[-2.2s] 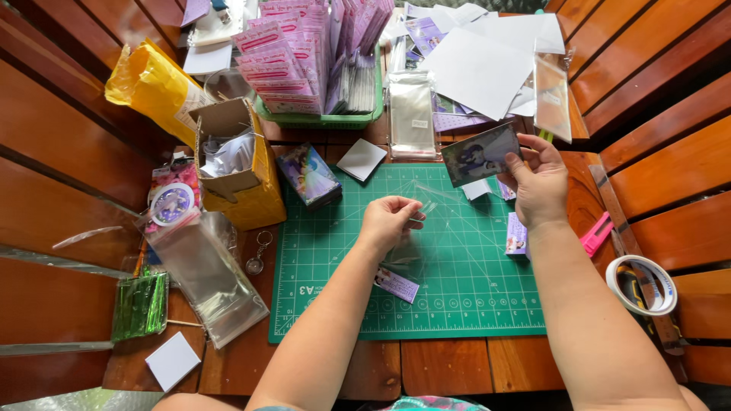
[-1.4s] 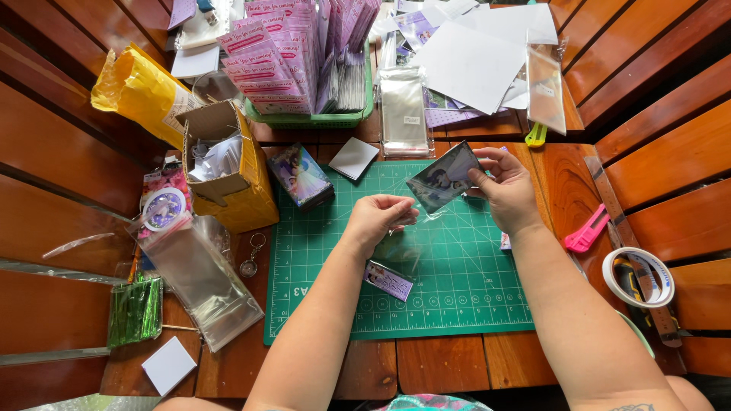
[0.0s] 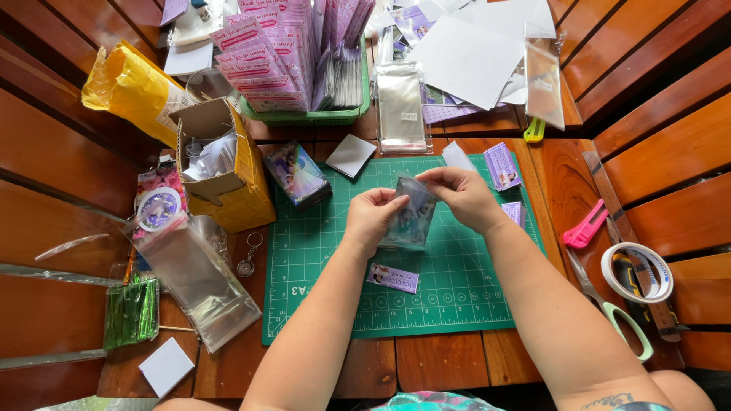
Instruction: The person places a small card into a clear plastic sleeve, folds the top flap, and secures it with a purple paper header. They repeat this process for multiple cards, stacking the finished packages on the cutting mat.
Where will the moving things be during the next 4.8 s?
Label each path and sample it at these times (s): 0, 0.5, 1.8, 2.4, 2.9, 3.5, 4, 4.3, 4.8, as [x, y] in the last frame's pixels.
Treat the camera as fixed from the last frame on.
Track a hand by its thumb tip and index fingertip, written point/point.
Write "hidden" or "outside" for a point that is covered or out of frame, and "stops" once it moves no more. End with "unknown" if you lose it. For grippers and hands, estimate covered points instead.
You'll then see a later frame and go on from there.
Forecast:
holographic photo card with black back: [411, 213] [403, 222] [401, 217] [400, 218] [400, 219] [400, 218] [422, 209] [412, 237] [418, 238]
clear plastic sleeve with purple header: [402, 237] [398, 233] [398, 227] [398, 227] [397, 228] [398, 227] [422, 209] [412, 240] [416, 242]
left hand: [412, 196]/[405, 196] [413, 202]/[408, 197] [412, 216]/[407, 208] [409, 214]/[406, 206] [410, 214]/[406, 205] [411, 214]/[407, 205] [404, 212]/[419, 212] [387, 260]/[404, 250] [421, 233]/[417, 209]
right hand: [425, 182]/[418, 173] [413, 197]/[412, 186] [411, 192]/[413, 183] [411, 194]/[413, 183] [409, 193]/[411, 183] [413, 193]/[415, 187] [443, 225]/[442, 220] [440, 283]/[432, 270] [426, 299]/[421, 285]

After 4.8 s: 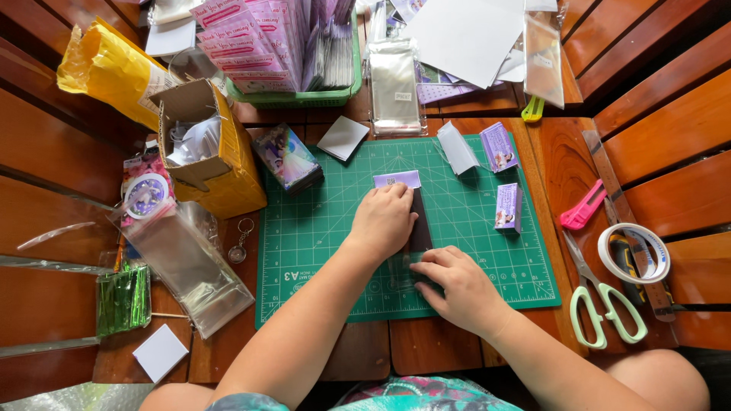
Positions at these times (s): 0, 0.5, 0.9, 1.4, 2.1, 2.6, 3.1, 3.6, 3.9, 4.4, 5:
thin adhesive backing strip: hidden hidden hidden [414, 264] [452, 146] [447, 148] [450, 148] stops
left hand: [414, 217]/[410, 192] [410, 262]/[409, 190] [409, 262]/[410, 189] [408, 262]/[411, 188] [410, 262]/[409, 189] [409, 262]/[409, 190] [409, 262]/[409, 190] [409, 261]/[409, 190] [408, 260]/[408, 214] [410, 255]/[399, 234] [386, 263]/[396, 234]
right hand: [418, 284]/[414, 270] [418, 286]/[417, 276] [413, 284]/[413, 280] [418, 281]/[419, 283] [461, 140]/[464, 139] [451, 148]/[452, 144] [454, 152]/[450, 143] [435, 262]/[435, 246] [441, 262]/[430, 254] [428, 264]/[423, 263] [426, 243]/[426, 241]

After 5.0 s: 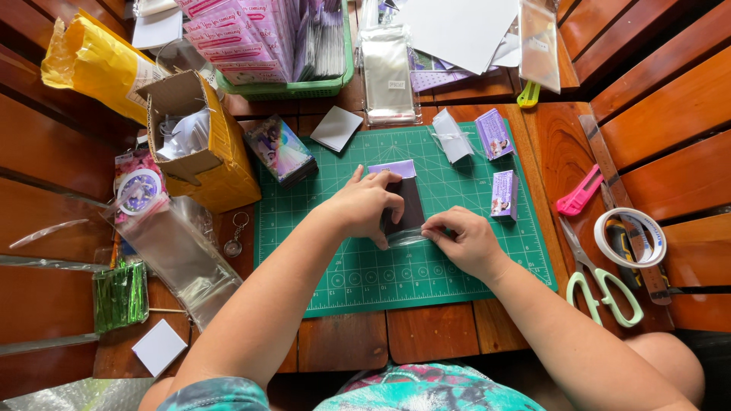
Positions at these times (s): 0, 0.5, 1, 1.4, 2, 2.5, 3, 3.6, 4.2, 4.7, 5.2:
left hand: [384, 252]/[394, 223] [418, 210]/[399, 221] [402, 229]/[391, 220] [401, 230]/[391, 220] [400, 231]/[393, 203] [403, 233]/[396, 201] [403, 233]/[399, 205] [401, 229]/[398, 204] [396, 221]/[392, 203] [388, 219]/[394, 203] [378, 231]/[397, 192]
right hand: [424, 231]/[424, 229] [424, 227]/[426, 225] [427, 221]/[427, 221] [434, 214]/[435, 208] [395, 274]/[396, 237] [399, 262]/[402, 227] [430, 227]/[428, 207] [400, 260]/[397, 227] [404, 252]/[405, 218] [389, 251]/[387, 218] [387, 282]/[384, 240]

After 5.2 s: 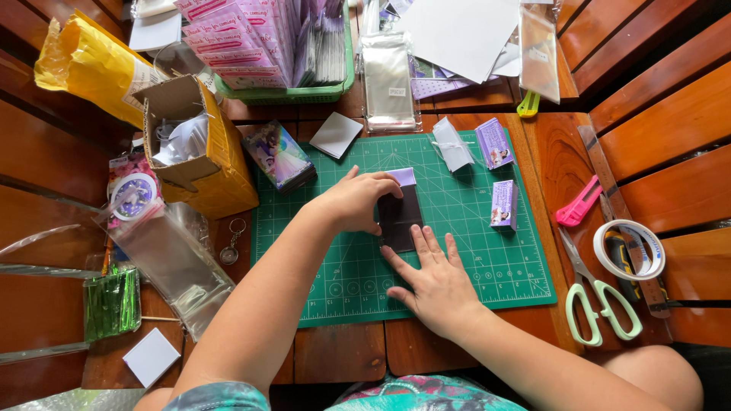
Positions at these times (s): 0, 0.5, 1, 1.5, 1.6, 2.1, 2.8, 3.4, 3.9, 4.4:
holographic photo card with black back: [400, 218] [399, 217] [398, 220] [399, 216] [398, 215] [403, 196] [406, 205] [384, 202] [341, 53] hidden
clear plastic sleeve with purple header: [399, 210] [398, 211] [396, 212] [397, 209] [397, 208] [404, 186] [407, 194] [375, 186] [341, 40] hidden
left hand: [377, 238]/[397, 199] [410, 269]/[406, 223] [395, 265]/[363, 219] [431, 288]/[428, 238] [432, 289]/[429, 240] [392, 219]/[374, 182] [398, 194]/[394, 191] [369, 180]/[362, 185] [378, 192]/[373, 178] [383, 195]/[376, 181]
right hand: [385, 291]/[382, 247] [411, 271]/[407, 240] [420, 276]/[421, 246] [391, 186]/[385, 162] [389, 188]/[387, 168] [396, 179]/[388, 156] [397, 176]/[396, 139] [368, 221]/[373, 192] [356, 41]/[347, 19] [313, 23]/[331, 9]

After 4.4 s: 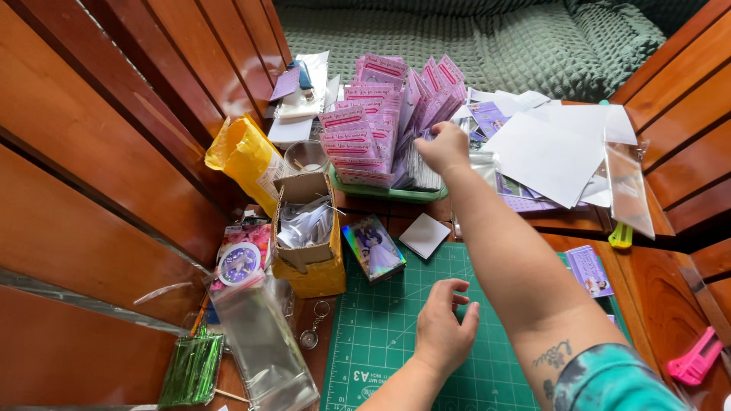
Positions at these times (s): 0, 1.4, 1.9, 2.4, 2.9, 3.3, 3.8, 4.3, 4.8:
left hand: [474, 305]/[467, 289] [474, 308]/[467, 289] [470, 309]/[464, 295] [471, 308]/[461, 297] [467, 312]/[464, 300] [473, 310]/[462, 306] [473, 314]/[464, 306] stops
right hand: [418, 140]/[433, 130] [442, 162]/[440, 157] [387, 147]/[411, 142] [403, 164]/[428, 121] [386, 174]/[417, 131] [402, 160]/[417, 126] [394, 160]/[417, 125] [403, 160]/[405, 127] [411, 142]/[427, 120]

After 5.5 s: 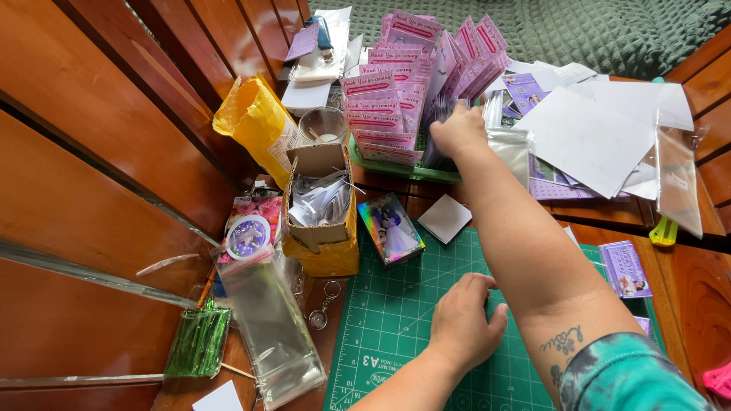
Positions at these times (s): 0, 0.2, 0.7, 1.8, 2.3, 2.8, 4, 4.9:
empty clear plastic sleeve: hidden hidden hidden [283, 346] [283, 346] [276, 333] [469, 366] [511, 379]
left hand: [502, 310]/[495, 291] [502, 310]/[497, 290] [504, 309]/[499, 291] [503, 319]/[503, 317] [504, 324]/[505, 322] [285, 332]/[268, 308] [454, 392]/[470, 397] [489, 330]/[478, 313]
right hand: [436, 123]/[462, 105] [436, 125]/[457, 114] [507, 208]/[502, 191] [522, 394]/[519, 392] [520, 390]/[520, 391] [518, 389]/[515, 389] [588, 390]/[498, 332] [543, 401]/[515, 338]

